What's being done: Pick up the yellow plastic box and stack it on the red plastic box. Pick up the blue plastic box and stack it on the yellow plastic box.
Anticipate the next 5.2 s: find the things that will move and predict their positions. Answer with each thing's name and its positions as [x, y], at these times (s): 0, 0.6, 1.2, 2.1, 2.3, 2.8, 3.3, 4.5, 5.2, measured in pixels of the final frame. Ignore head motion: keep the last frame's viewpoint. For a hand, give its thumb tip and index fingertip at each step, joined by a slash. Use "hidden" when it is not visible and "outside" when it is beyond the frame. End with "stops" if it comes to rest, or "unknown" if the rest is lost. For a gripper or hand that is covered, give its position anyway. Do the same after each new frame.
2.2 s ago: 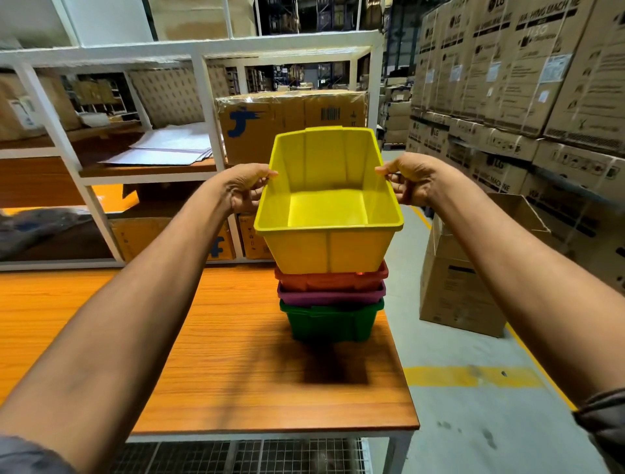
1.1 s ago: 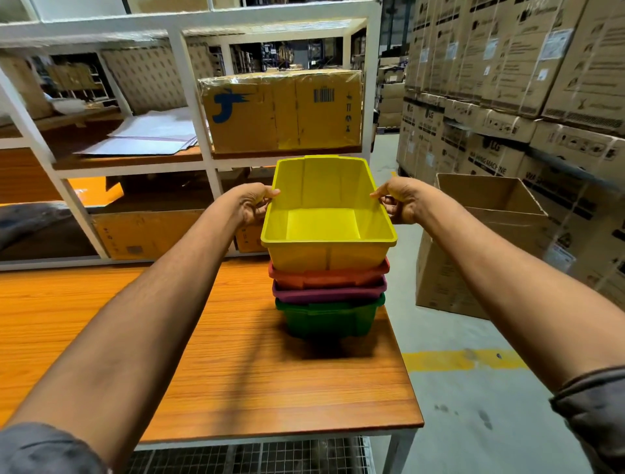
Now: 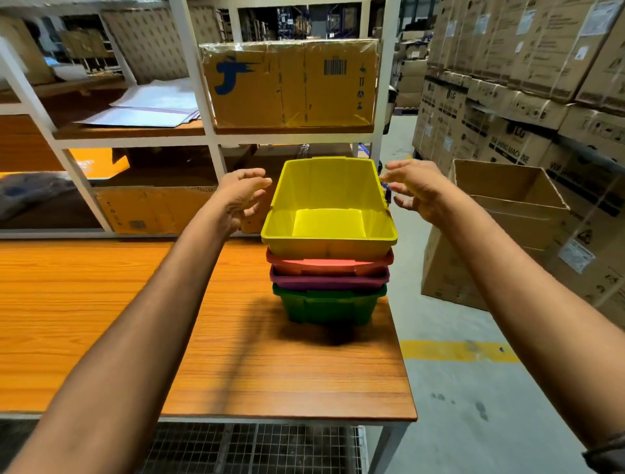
left hand: [269, 181]/[268, 172] [230, 356]/[222, 334] outside outside outside outside outside outside outside
right hand: [382, 179]/[383, 168] [344, 335]/[337, 317] outside outside outside outside outside outside outside

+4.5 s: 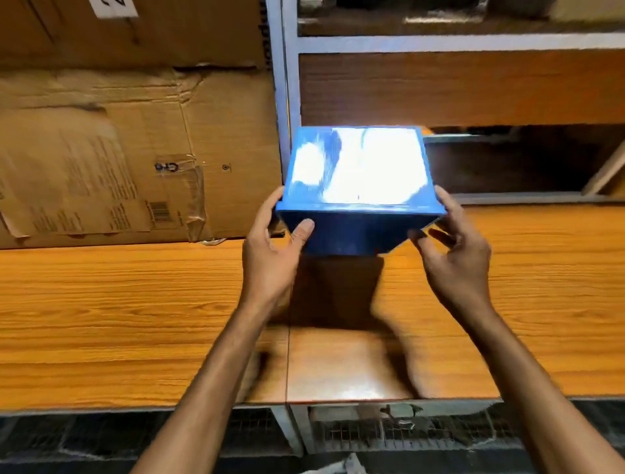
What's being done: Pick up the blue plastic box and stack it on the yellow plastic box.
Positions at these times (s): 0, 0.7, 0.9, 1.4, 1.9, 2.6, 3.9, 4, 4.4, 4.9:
blue plastic box: [358, 191] [375, 237] [359, 241] [352, 268] [400, 317] outside outside outside outside outside
left hand: [308, 222]/[287, 190] [315, 232]/[317, 217] [301, 229]/[299, 216] [294, 247]/[297, 239] [342, 260]/[344, 265] outside outside outside outside outside
right hand: [419, 231]/[435, 190] [459, 211]/[470, 184] [425, 259]/[432, 219] [422, 263]/[420, 230] [488, 306]/[470, 284] outside unknown

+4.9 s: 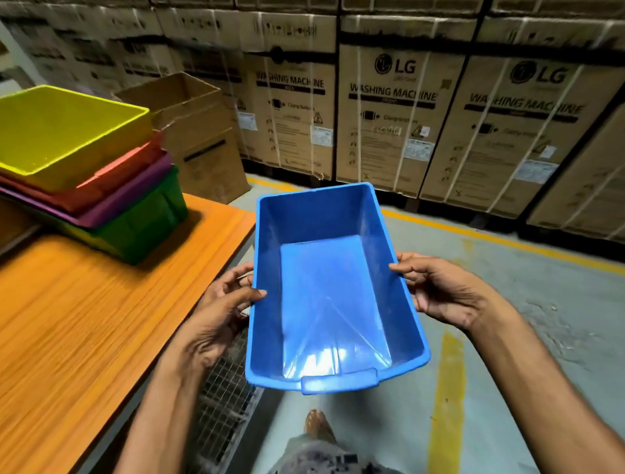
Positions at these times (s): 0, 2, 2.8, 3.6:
blue plastic box: [330, 290] [119, 11] [34, 69] [40, 93]
left hand: [265, 297]/[263, 266] outside outside outside
right hand: [389, 274]/[375, 261] outside [59, 8]/[55, 11] [70, 52]/[63, 54]

